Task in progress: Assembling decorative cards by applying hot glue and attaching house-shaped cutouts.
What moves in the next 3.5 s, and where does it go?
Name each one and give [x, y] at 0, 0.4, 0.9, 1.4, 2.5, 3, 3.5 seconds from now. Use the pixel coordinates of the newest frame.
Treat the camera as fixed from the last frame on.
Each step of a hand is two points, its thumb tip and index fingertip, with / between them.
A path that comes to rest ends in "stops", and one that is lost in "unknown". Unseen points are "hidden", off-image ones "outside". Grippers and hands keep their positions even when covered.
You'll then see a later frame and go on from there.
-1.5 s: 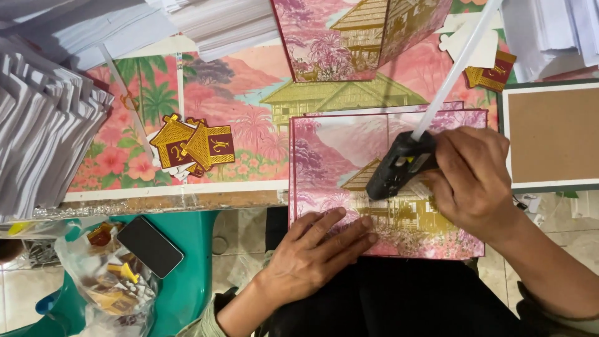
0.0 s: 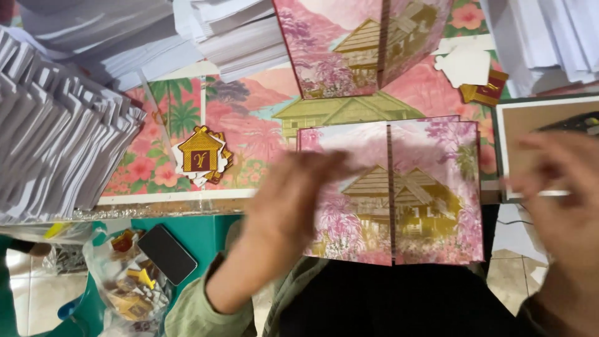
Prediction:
black hot glue gun: [576, 126] [576, 126] [576, 126] [576, 126] [576, 126] [576, 126] [587, 138]
gold and maroon house cutout: hidden [444, 177] [401, 189] [393, 196] [395, 204] [395, 204] hidden
pink gatefold card with house print: [360, 47] [360, 47] [360, 47] [360, 47] [387, 27] [383, 76] [391, 202]
left hand: [299, 186]/[339, 158] [373, 203]/[371, 165] [357, 224]/[363, 189] [343, 226]/[384, 199] [318, 79]/[313, 42] [281, 115]/[270, 88] [370, 264]/[370, 224]
right hand: [469, 200]/[483, 159] [462, 181]/[456, 164] [424, 195]/[427, 180] [407, 201]/[410, 192] [445, 26]/[458, 7] [587, 100]/outside [573, 155]/outside

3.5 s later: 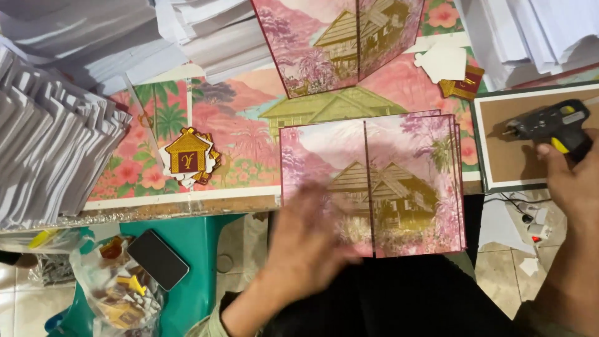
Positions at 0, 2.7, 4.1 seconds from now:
black hot glue gun: [554, 126] [525, 112] [525, 112]
gold and maroon house cutout: [187, 154] [250, 141] [372, 195]
left hand: [351, 249]/[349, 210] [228, 142]/[221, 144] [372, 262]/[366, 195]

